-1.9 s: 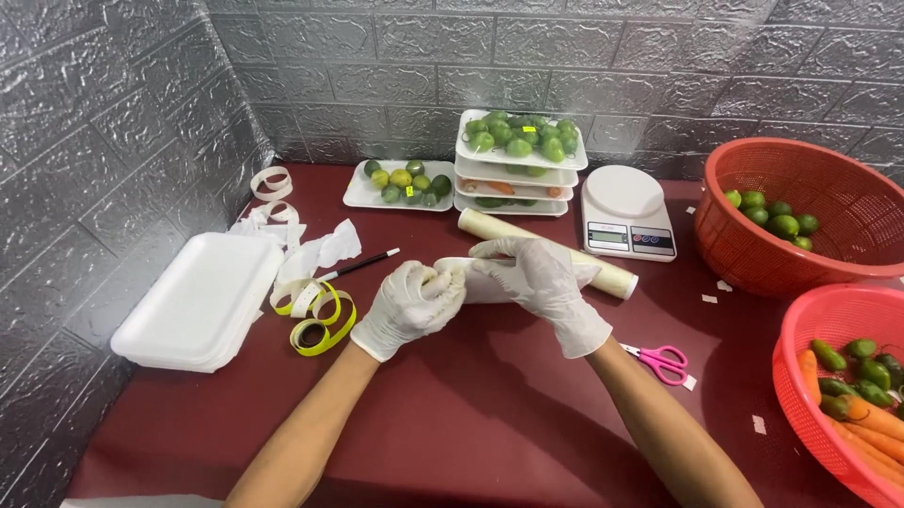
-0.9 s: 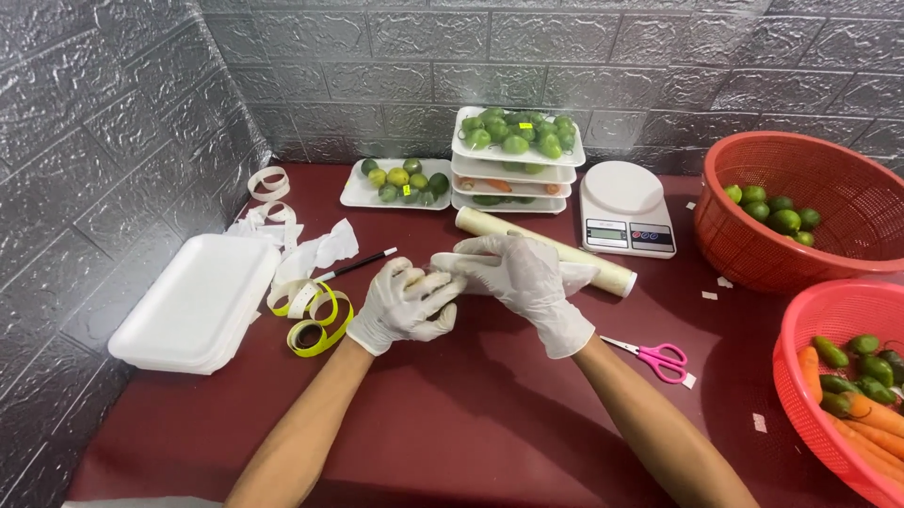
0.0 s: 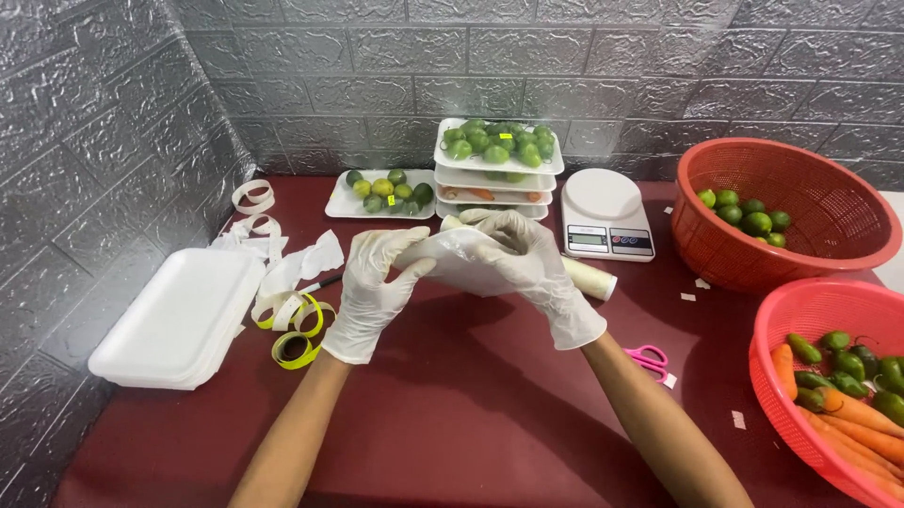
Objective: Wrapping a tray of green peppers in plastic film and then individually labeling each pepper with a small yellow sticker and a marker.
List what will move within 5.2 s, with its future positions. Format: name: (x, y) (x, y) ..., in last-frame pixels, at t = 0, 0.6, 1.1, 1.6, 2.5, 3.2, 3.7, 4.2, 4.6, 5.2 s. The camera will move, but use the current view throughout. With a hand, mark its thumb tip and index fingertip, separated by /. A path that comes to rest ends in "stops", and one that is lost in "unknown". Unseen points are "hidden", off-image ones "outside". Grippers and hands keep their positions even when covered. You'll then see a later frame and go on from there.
white foam tray of green peppers: (469, 261) (479, 258) (484, 256) (491, 248) (487, 248) (508, 250) (499, 258) (496, 266) stops
left hand: (438, 261)/(423, 233) (463, 229)/(455, 218) (463, 216)/(462, 219) (495, 250)/(486, 229) (494, 286)/(493, 246) (471, 259)/(445, 215) (460, 256)/(444, 232) (468, 258)/(454, 235) (466, 246)/(455, 205) (472, 236)/(472, 230)
right hand: (470, 246)/(474, 226) (472, 233)/(475, 213) (476, 219)/(483, 202) (488, 211)/(497, 196) (483, 225)/(497, 202) (522, 219)/(524, 176) (530, 246)/(515, 202) (484, 240)/(485, 212) stops

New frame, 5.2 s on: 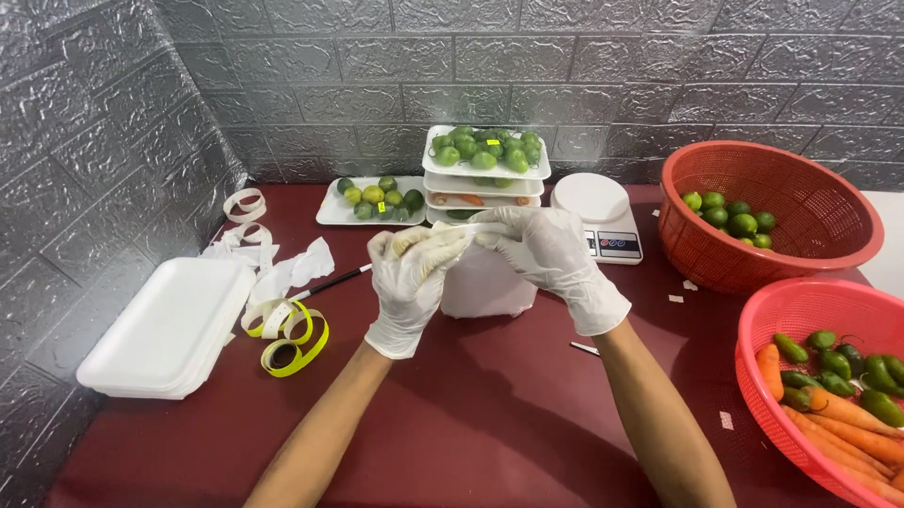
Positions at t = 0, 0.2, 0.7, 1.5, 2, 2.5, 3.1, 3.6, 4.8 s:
white foam tray of green peppers: (482, 275) (484, 276) (485, 278) (477, 282) (474, 279) (464, 274) (460, 269) (440, 258) (449, 290)
left hand: (459, 241)/(459, 235) (457, 250)/(462, 254) (454, 279)/(466, 256) (453, 263)/(451, 238) (451, 257)/(440, 236) (447, 249)/(439, 233) (428, 233)/(429, 231) (409, 237)/(395, 219) (426, 266)/(427, 255)
right hand: (476, 243)/(474, 220) (476, 246)/(471, 225) (466, 244)/(470, 224) (454, 266)/(456, 238) (448, 267)/(453, 232) (460, 246)/(456, 222) (464, 243)/(466, 224) (461, 246)/(464, 224) (444, 273)/(442, 254)

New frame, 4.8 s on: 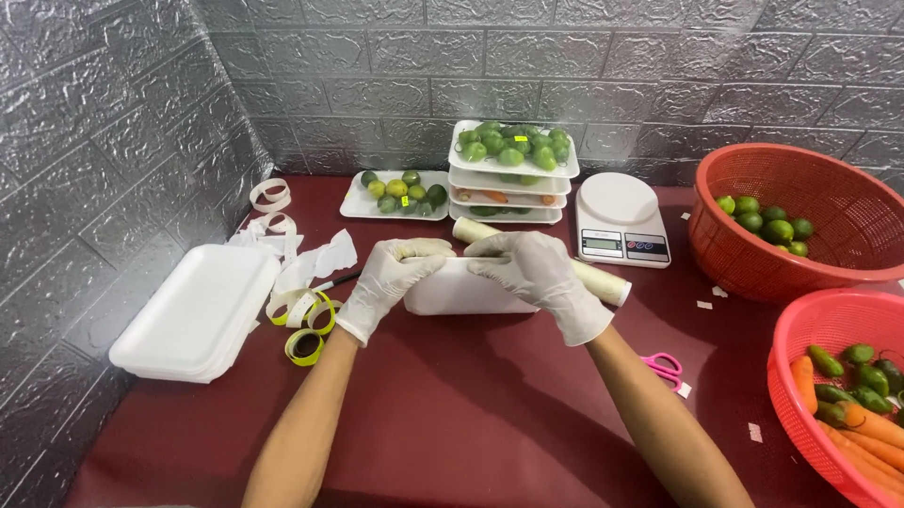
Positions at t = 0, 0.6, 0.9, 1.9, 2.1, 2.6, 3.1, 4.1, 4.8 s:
left hand: (449, 261)/(450, 251) (445, 252)/(441, 244) (445, 251)/(441, 244) (444, 252)/(441, 244) (444, 252)/(439, 244) (445, 255)/(443, 246) (444, 269)/(437, 251) (402, 238)/(398, 283) (433, 290)/(405, 262)
right hand: (467, 269)/(466, 250) (520, 264)/(506, 239) (528, 277)/(510, 243) (526, 257)/(526, 248) (527, 256)/(524, 242) (507, 264)/(499, 249) (528, 298)/(510, 252) (515, 304)/(506, 273) (526, 319)/(508, 287)

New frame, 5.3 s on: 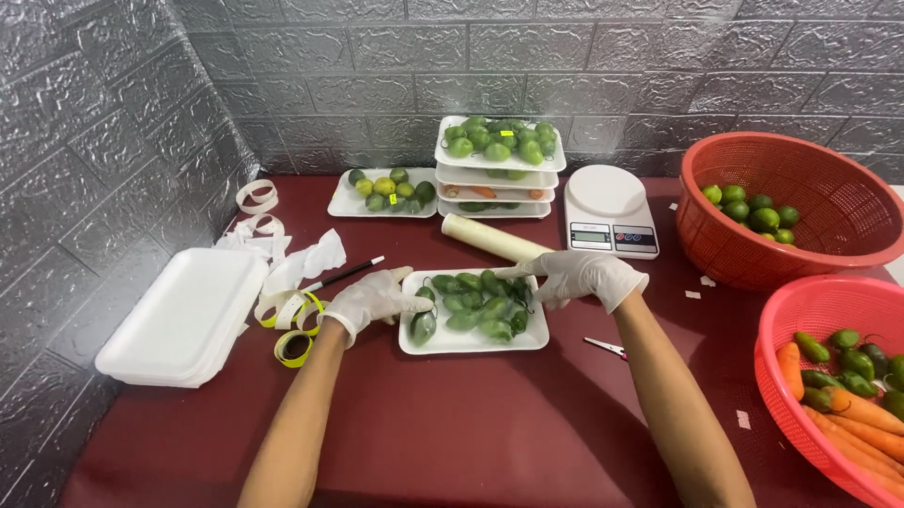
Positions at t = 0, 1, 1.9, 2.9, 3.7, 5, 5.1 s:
roll of yellow sticker tape: (294, 330) (294, 330) (356, 305) (395, 318) (386, 331) (392, 347) (392, 350)
left hand: (435, 308)/(410, 277) (459, 276)/(445, 257) (376, 267)/(381, 225) (414, 298)/(430, 232) (450, 275)/(449, 253) (418, 252)/(450, 239) (428, 265)/(452, 266)
right hand: (521, 310)/(529, 312) (455, 290)/(454, 259) (451, 280)/(450, 252) (448, 250)/(445, 220) (452, 249)/(444, 226) (453, 280)/(445, 246) (459, 278)/(451, 247)

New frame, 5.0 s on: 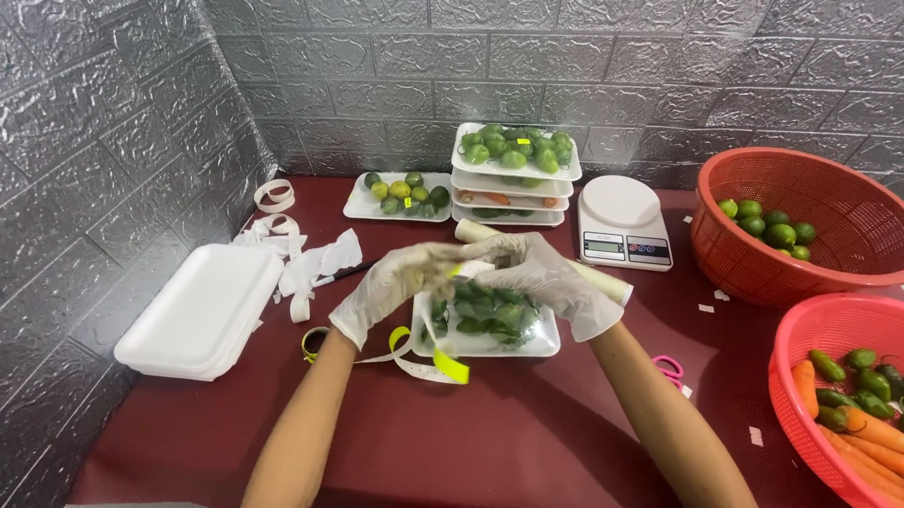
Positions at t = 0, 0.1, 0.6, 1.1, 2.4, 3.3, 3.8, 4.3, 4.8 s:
roll of yellow sticker tape: (405, 349) (405, 351) (407, 347) (403, 354) (365, 328) (337, 331) stops
black marker with white end: (352, 270) (352, 270) (352, 270) (352, 270) (352, 270) (368, 266) (384, 244) (468, 258) (484, 254)
small yellow sticker: hidden hidden (460, 267) (462, 270) (474, 305) stops
left hand: (432, 255)/(464, 245) (442, 269)/(465, 271) (460, 275)/(460, 259) (485, 277)/(482, 263) (362, 243)/(359, 236) (360, 264)/(359, 260) (389, 251)/(390, 242) (455, 279)/(478, 260) (457, 269)/(462, 266)
right hand: (467, 285)/(460, 251) (473, 283)/(465, 252) (464, 281)/(466, 259) (478, 284)/(481, 266) (484, 317)/(486, 300) (492, 302)/(486, 296) (482, 284)/(475, 272) (466, 279)/(462, 272) (464, 261)/(448, 262)

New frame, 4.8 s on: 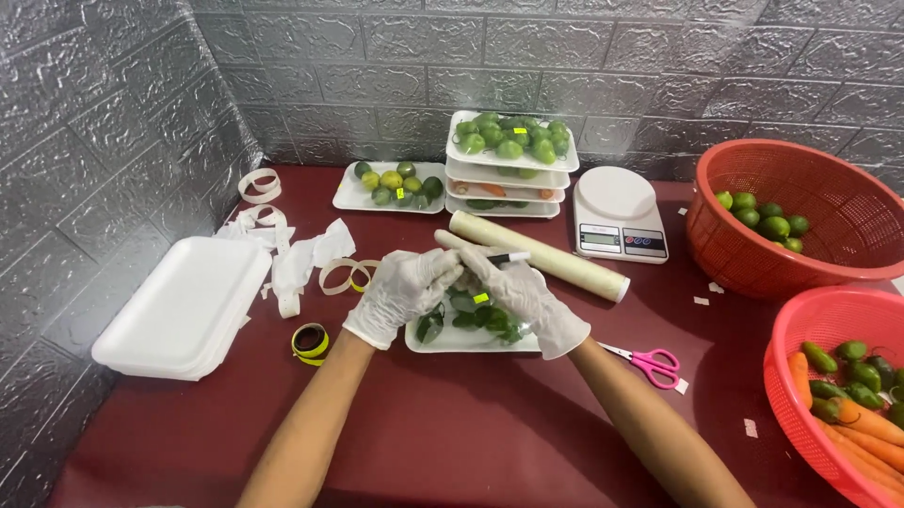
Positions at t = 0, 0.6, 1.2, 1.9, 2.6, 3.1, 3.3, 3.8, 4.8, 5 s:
white foam tray of green peppers: (477, 315) (477, 315) (484, 319) (492, 327) (502, 356) stops
black marker with white end: (494, 260) (540, 239) (536, 237) (570, 284) (562, 291) (548, 312) (545, 313) (543, 317) (547, 313) (547, 310)
left hand: (452, 264)/(458, 261) (412, 252)/(418, 251) (443, 271)/(431, 285) (468, 284)/(466, 290) (483, 298)/(483, 310) (490, 295)/(486, 313) stops
right hand: (460, 256)/(443, 256) (498, 218)/(477, 206) (500, 242)/(496, 237) (532, 275)/(536, 265) (523, 306)/(520, 302) (503, 332)/(506, 326) (503, 335)/(505, 328) (502, 338)/(502, 330) (509, 332)/(510, 328) (509, 332)/(511, 330)

